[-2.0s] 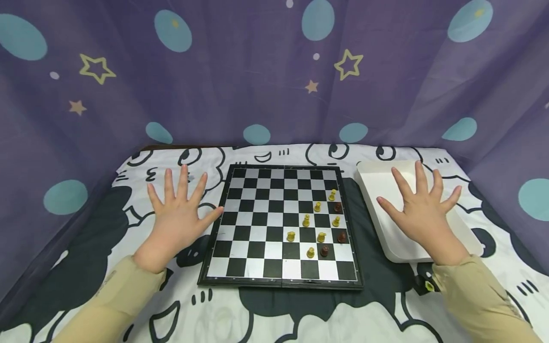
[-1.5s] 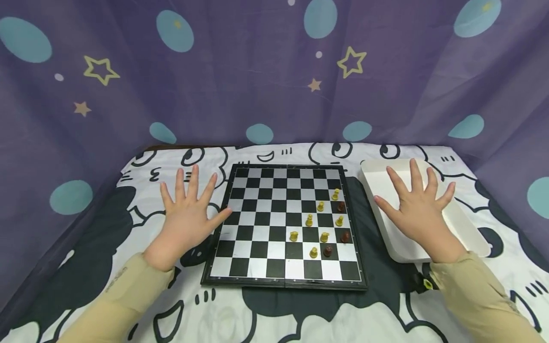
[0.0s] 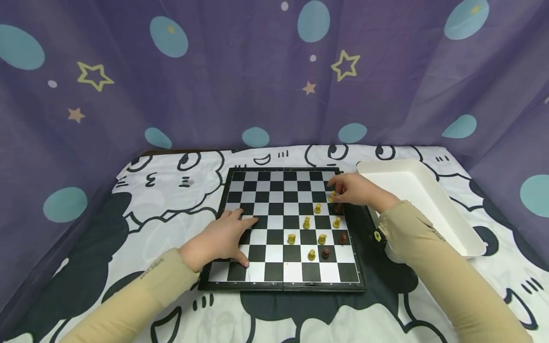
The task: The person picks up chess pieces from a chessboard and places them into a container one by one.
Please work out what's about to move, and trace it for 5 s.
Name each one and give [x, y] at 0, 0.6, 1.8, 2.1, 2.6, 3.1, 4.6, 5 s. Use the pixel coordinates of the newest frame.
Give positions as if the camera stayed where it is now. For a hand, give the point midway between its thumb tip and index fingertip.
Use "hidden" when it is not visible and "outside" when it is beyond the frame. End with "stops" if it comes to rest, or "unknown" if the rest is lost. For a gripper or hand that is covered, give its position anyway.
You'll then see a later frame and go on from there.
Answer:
yellow chess pawn: [333, 197] [331, 198] [341, 181] [352, 174] [373, 171] [373, 184] stops
right hand: [323, 193] [325, 196] [335, 180] [346, 172] [366, 171] [368, 182] [371, 174] [365, 173]

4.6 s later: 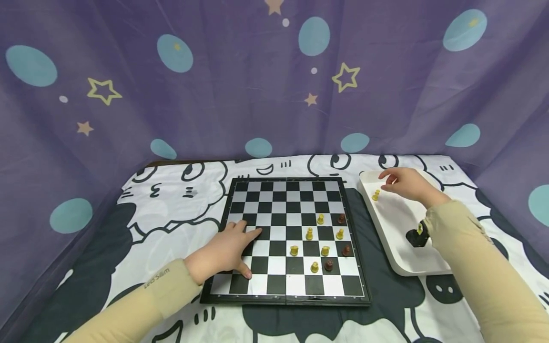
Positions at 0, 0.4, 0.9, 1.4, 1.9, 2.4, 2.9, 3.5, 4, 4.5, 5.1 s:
dark brown chess pawn: [341, 219] [341, 219] [341, 219] [341, 219] [341, 219] [341, 219] [340, 218] [341, 219] [341, 214] [346, 209] [368, 187]
right hand: [374, 183] [368, 181] [349, 188] [334, 200] [332, 211] [333, 219] [333, 220] [333, 220] [335, 215] [340, 209] [363, 189]

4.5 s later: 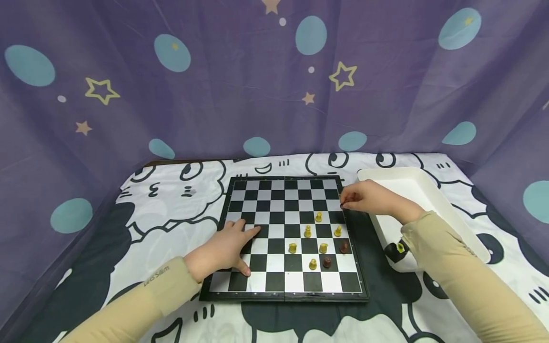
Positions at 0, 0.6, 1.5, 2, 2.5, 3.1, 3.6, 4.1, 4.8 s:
dark brown chess pawn: [343, 207] [365, 185] [387, 184] [385, 192] stops
right hand: [337, 206] [360, 186] [381, 183] [377, 191] [374, 193] [374, 194] [380, 192] [378, 188] [363, 195]

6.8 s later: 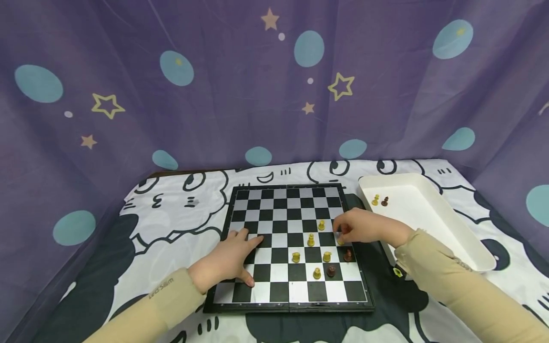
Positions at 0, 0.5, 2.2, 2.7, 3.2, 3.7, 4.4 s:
yellow chess pawn: [341, 240] [341, 239] [355, 216] [376, 199] [395, 195] [398, 195] [394, 201]
right hand: [331, 239] [332, 241] [347, 219] [367, 203] [386, 195] [389, 196] [386, 201]

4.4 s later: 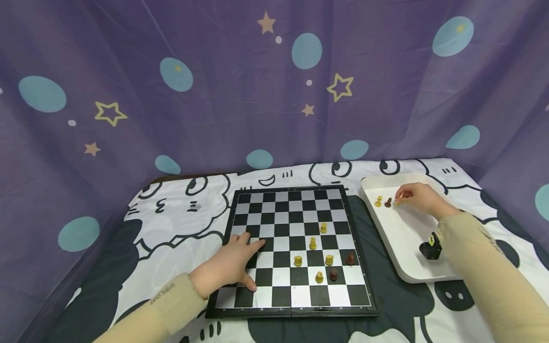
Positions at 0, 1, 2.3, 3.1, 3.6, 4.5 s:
right hand: [389, 202] [391, 198] [382, 193] [361, 204] [344, 223] [336, 251]

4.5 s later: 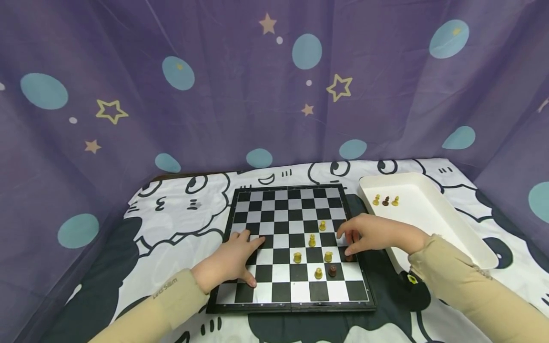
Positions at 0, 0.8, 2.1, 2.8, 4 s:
dark brown chess piece: [350, 256] [349, 255] [348, 234] [364, 222] [401, 195]
right hand: [335, 247] [340, 261] [339, 239] [353, 227] [393, 196]

